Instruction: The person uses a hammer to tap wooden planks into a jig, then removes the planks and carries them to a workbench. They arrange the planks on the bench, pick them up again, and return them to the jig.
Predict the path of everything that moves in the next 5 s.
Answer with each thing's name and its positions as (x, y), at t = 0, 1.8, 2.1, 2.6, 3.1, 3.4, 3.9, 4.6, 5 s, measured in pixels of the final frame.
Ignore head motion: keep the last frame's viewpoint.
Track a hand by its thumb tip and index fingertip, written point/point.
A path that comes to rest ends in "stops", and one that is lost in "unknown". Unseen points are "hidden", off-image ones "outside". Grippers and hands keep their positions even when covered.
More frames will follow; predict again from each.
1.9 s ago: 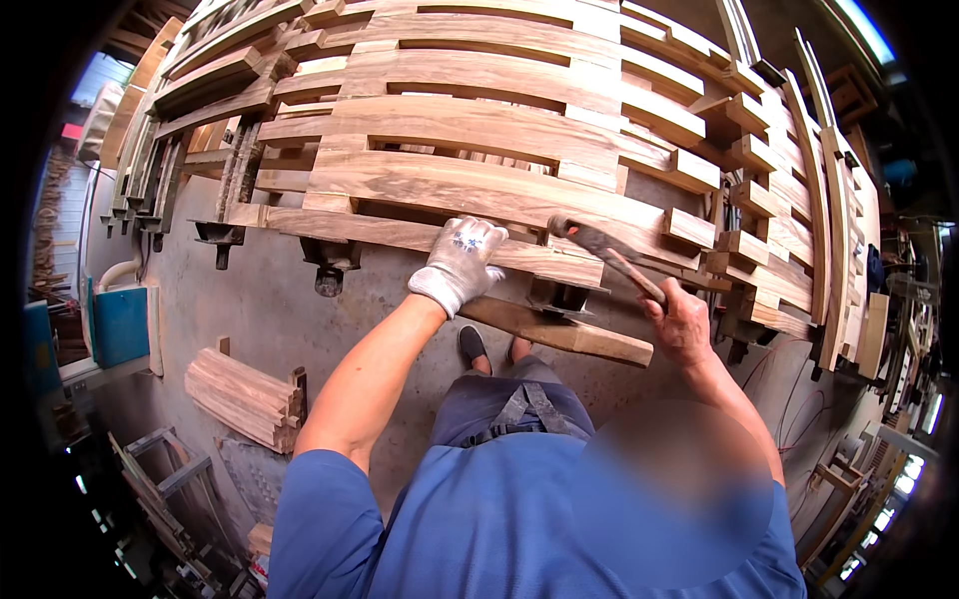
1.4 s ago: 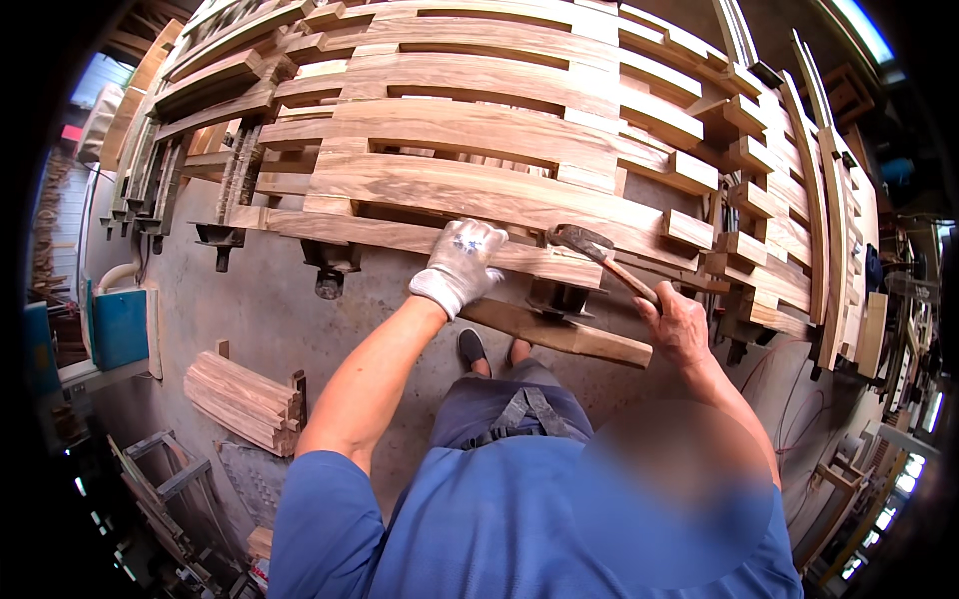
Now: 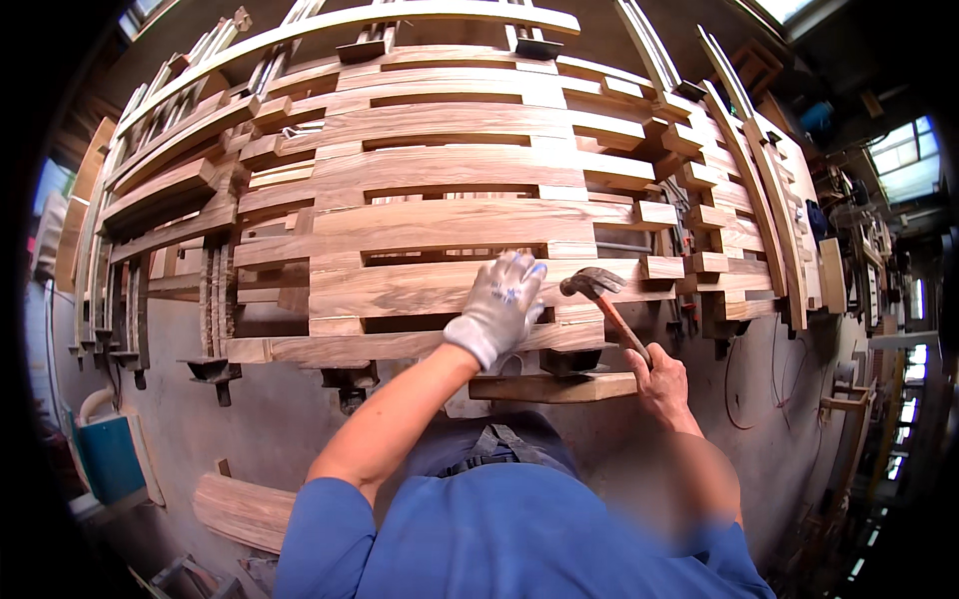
claw hammer: (608, 307) (612, 258) (622, 250) (636, 275) (642, 278) (578, 266) (436, 247) (448, 256) (448, 256)
wooden clamp wrench handle: (554, 388) (554, 388) (554, 388) (554, 388) (554, 388) (554, 388) (535, 390) (565, 394) (557, 396)
left hand: (541, 306)/(540, 266) (535, 289)/(524, 259) (533, 289)/(523, 259) (538, 285)/(529, 249) (555, 286)/(545, 250) (521, 327)/(511, 292) (481, 408)/(474, 376) (480, 403)/(492, 380) (480, 407)/(483, 401)
right hand: (629, 354)/(648, 366) (622, 303)/(638, 311) (630, 299)/(645, 309) (639, 320)/(653, 333) (651, 328)/(661, 347) (603, 313)/(620, 323) (511, 292)/(510, 262) (638, 356)/(633, 374) (632, 358)/(629, 379)

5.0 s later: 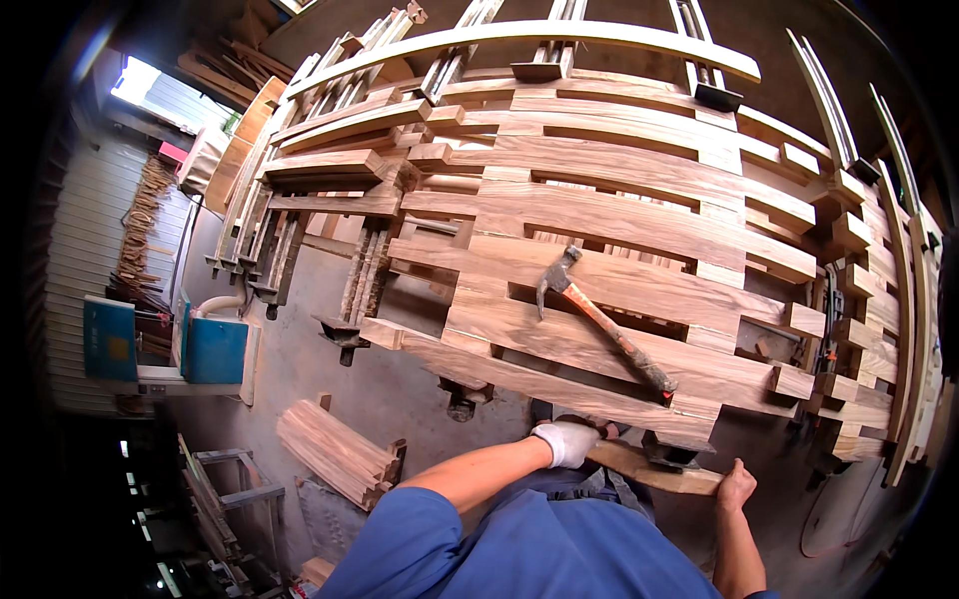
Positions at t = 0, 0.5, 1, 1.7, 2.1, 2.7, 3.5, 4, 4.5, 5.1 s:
wooden clamp wrench handle: (653, 469) (638, 475) (644, 481) (463, 424) (460, 423) (470, 425) (466, 417) (475, 418) (474, 424) (468, 433)
left hand: (577, 455)/(583, 449) (589, 465)/(591, 457) (584, 480)/(594, 468) (386, 419)/(406, 396) (386, 410)/(407, 389) (393, 422)/(413, 398) (397, 422)/(410, 392) (404, 401)/(415, 389) (402, 403)/(415, 395) (407, 414)/(418, 403)
right hand: (737, 458)/(725, 477) (698, 448)/(692, 458) (699, 462)/(693, 470) (536, 417)/(539, 422) (542, 424)/(544, 427) (550, 417)/(550, 424) (556, 405)/(556, 409) (568, 398)/(564, 407) (560, 403)/(560, 409) (537, 402)/(543, 397)

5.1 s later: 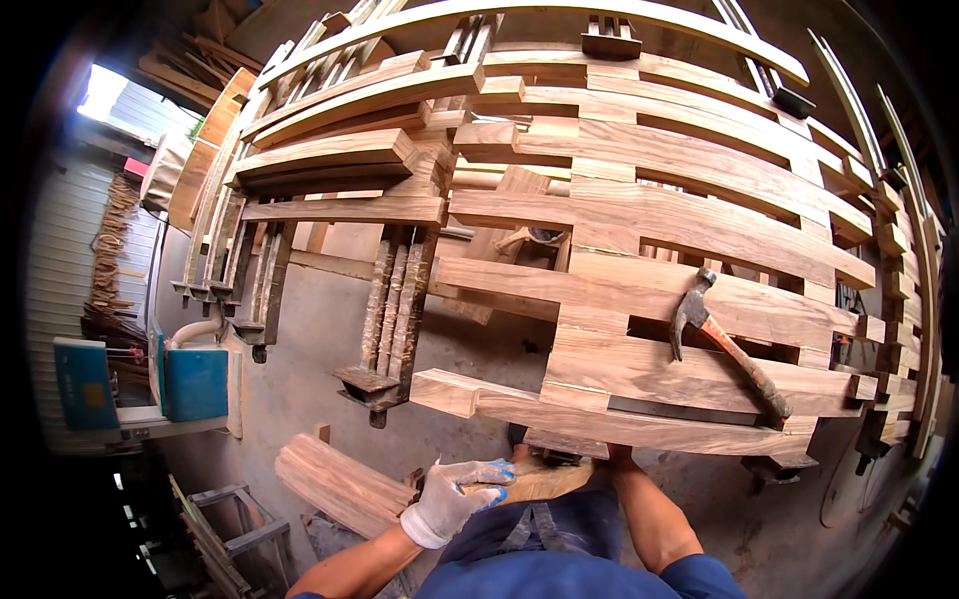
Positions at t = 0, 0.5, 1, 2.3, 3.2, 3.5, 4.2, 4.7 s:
wooden clamp wrench handle: (536, 479) (547, 464) (589, 437) (537, 482) (569, 472) (568, 474) (565, 476) (497, 514)
left hand: (497, 494)/(507, 477) (525, 500)/(527, 472) (457, 460)/(456, 455) (526, 494)/(501, 449) (539, 522)/(572, 494) (542, 506)/(573, 487) (540, 493)/(569, 481) (479, 499)/(480, 461)
right hand: (593, 426)/(597, 418) (589, 424)/(596, 415) (657, 508)/(663, 509) (633, 543)/(630, 544) (604, 429)/(587, 422) (598, 421)/(583, 417) (592, 406)/(580, 404) (617, 454)/(619, 458)

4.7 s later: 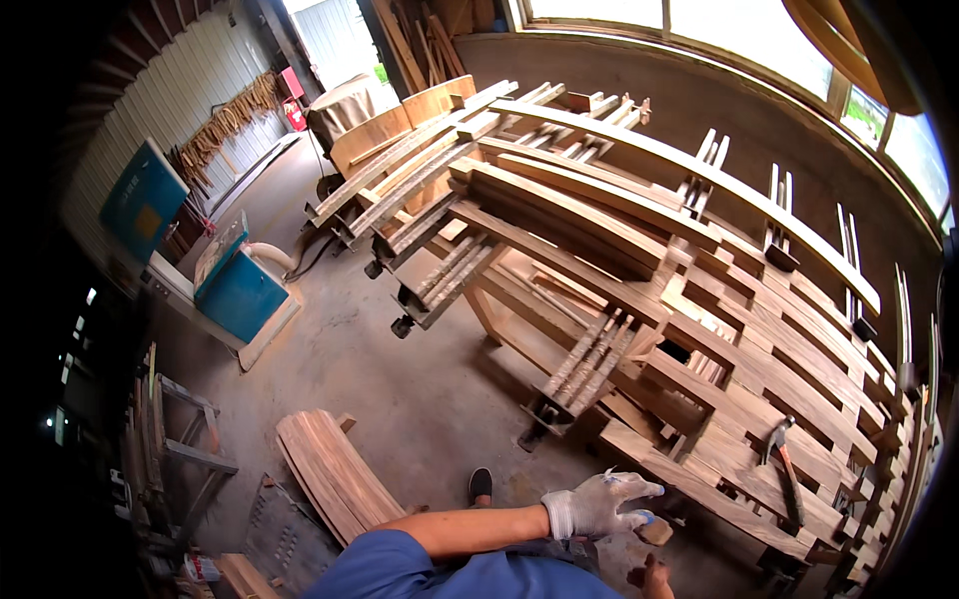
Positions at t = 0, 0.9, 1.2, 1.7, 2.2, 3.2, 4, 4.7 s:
wooden plank with end block: (562, 210) (562, 210) (558, 208) (532, 229) (505, 289) (499, 284) (503, 312) (477, 304)
wide wooden plank: hidden hidden hidden (541, 213) (541, 213) (541, 213) (530, 208) (444, 217)
left hand: (641, 519)/(661, 487) (448, 390)/(457, 379) (462, 366)/(469, 356) (505, 323)/(512, 319) (508, 300)/(519, 307) (511, 295)/(523, 303) (502, 325)/(513, 336) (493, 319)/(502, 320)
right hand: (648, 553)/(643, 559) (560, 308)/(574, 286) (604, 257)/(625, 228) (598, 291)/(611, 274) (589, 357)/(598, 337) (538, 273)/(553, 280) (571, 262)/(586, 235) (508, 299)/(526, 266)

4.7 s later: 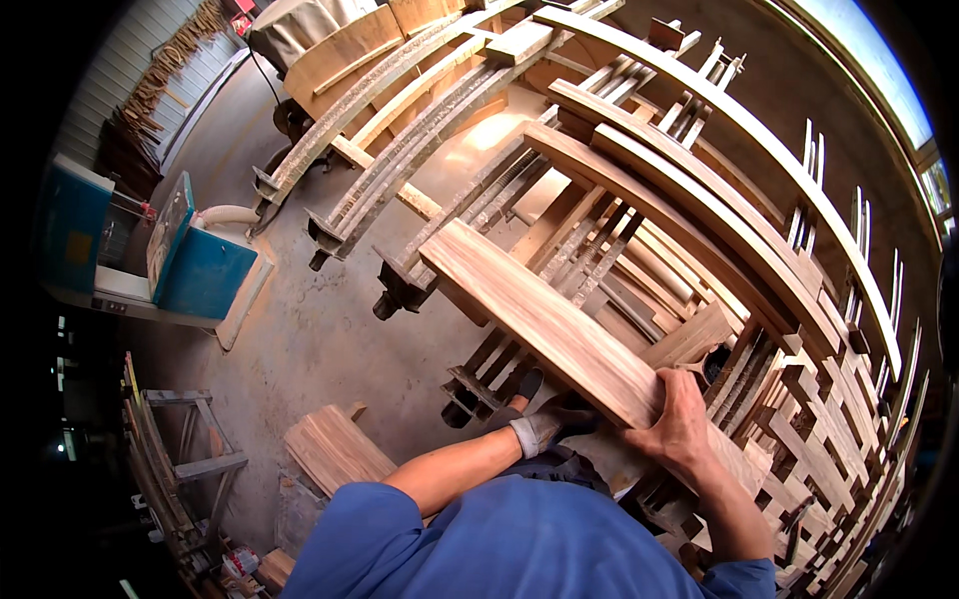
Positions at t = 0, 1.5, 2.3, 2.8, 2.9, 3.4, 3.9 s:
wooden plank with end block: (562, 382) (595, 392) (586, 383) (574, 384) (572, 386) (572, 375) (585, 391)
wide wooden plank: (562, 332) (622, 345) (614, 345) (602, 347) (599, 346) (590, 340) (606, 327)
wooden plank: (727, 225) (727, 225) (727, 225) (714, 237) (704, 251) (609, 287) (618, 296)
left hand: (591, 418)/(596, 406) (607, 401)/(636, 371) (604, 426)/(637, 371) (598, 423)/(640, 366) (595, 426)/(638, 368) (598, 439)/(644, 382) (584, 438)/(572, 433)
right hand: (631, 428)/(658, 377) (722, 266)/(725, 249) (670, 368)/(680, 362) (730, 276)/(745, 256) (723, 285)/(737, 266) (665, 369)/(691, 353) (652, 329)/(664, 307)

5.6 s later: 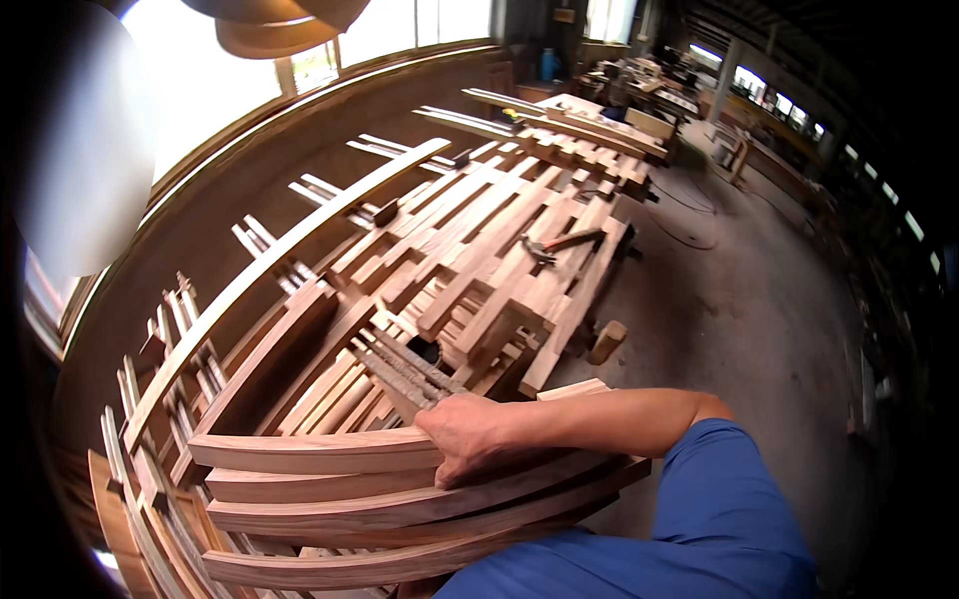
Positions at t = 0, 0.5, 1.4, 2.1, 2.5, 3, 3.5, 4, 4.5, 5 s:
wide wooden plank: (412, 512) (639, 445) (767, 289) (799, 244) (801, 224) (808, 213) (803, 199) (802, 189) (802, 182) (795, 171)
wooden plank: (397, 445) (674, 382) (789, 269) (813, 233) (812, 215) (817, 205) (809, 190) (807, 181) (805, 174) (798, 164)
right hand: (445, 482)/(441, 436) (678, 432)/(681, 398) (790, 311)/(797, 310) (810, 256)/(812, 254) (811, 234)/(813, 235) (815, 219)/(816, 220) (812, 205)/(813, 207) (811, 195)/(813, 197) (807, 185)/(808, 186) (802, 174)/(803, 177)

